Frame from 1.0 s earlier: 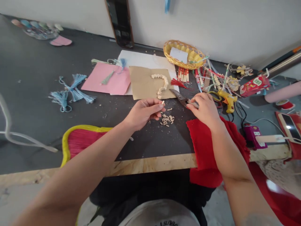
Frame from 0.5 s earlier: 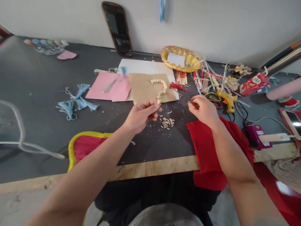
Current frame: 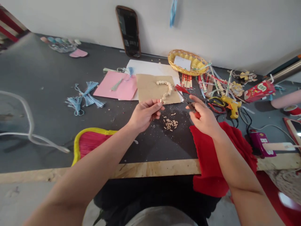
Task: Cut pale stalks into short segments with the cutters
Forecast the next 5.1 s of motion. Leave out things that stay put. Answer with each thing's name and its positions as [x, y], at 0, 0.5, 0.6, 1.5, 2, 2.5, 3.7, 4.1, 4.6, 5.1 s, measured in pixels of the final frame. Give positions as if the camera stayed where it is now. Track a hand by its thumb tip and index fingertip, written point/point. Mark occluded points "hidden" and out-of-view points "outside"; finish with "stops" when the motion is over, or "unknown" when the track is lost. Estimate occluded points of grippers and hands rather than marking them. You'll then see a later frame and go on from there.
red-handled metal cutters: [189, 105] [177, 109] [176, 109] [173, 112] [175, 113] [176, 113] [175, 113] [174, 113] [175, 114] [171, 111]
left hand: [164, 103]/[162, 105] [164, 104]/[162, 106] [164, 105]/[163, 106] [164, 105]/[161, 108] [166, 106]/[163, 109] [165, 107]/[163, 111] [165, 108]/[161, 111] [164, 108]/[160, 110] [163, 107]/[159, 110] [163, 110]/[160, 109]
right hand: [191, 113]/[188, 111] [189, 118]/[182, 114] [188, 118]/[182, 114] [185, 119]/[179, 109] [184, 119]/[180, 111] [185, 119]/[180, 111] [183, 121]/[178, 111] [181, 123]/[176, 109] [180, 122]/[177, 108] [180, 120]/[180, 106]

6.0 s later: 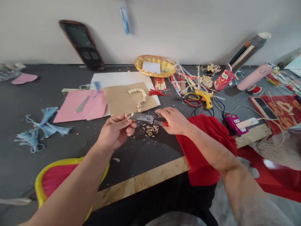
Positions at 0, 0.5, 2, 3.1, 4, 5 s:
right hand: [163, 124]/[156, 112] [162, 123]/[157, 117] [163, 121]/[160, 114] [164, 122]/[159, 112] [164, 123]/[160, 121] [162, 124]/[160, 121]

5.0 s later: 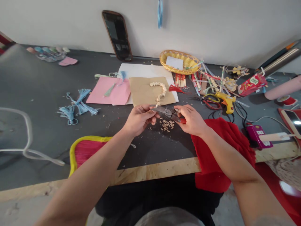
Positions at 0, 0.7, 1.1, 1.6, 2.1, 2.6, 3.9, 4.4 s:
right hand: [178, 121]/[177, 117] [180, 122]/[174, 110] [178, 120]/[175, 112] [179, 117]/[176, 108] [180, 121]/[174, 110] [179, 120]/[175, 111] [179, 117]/[175, 108] [181, 122]/[173, 109]

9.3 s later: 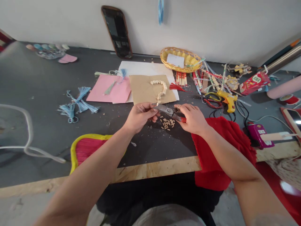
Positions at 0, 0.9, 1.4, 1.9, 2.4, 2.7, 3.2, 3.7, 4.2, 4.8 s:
red-handled metal cutters: [171, 112] [170, 112] [170, 113] [170, 112] [180, 100] [180, 98] [180, 99] [193, 107] [198, 103] [199, 102]
left hand: [160, 112]/[158, 112] [160, 109]/[158, 110] [160, 110]/[158, 111] [160, 110]/[158, 111] [161, 109]/[160, 108] [159, 108]/[159, 107] [162, 105]/[162, 103] [154, 124]/[156, 120] [150, 135]/[151, 131] [147, 141]/[147, 138]
right hand: [179, 119]/[175, 107] [179, 119]/[175, 107] [179, 121]/[174, 109] [179, 120]/[174, 109] [180, 111]/[181, 100] [180, 110]/[181, 102] [179, 109]/[180, 102] [189, 117]/[189, 110] [192, 116]/[193, 109] [194, 116]/[194, 108]

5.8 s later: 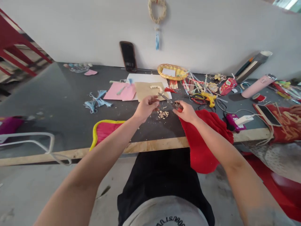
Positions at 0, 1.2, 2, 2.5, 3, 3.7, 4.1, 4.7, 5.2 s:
red-handled metal cutters: [170, 101] [166, 106] stops
right hand: [173, 110]/[174, 104] [173, 111]/[172, 109] [171, 113]/[168, 102] [172, 111]/[169, 103] [172, 112]/[169, 101] [172, 111]/[169, 104] [172, 113]/[168, 101] [172, 112]/[170, 109] [170, 112]/[170, 110]

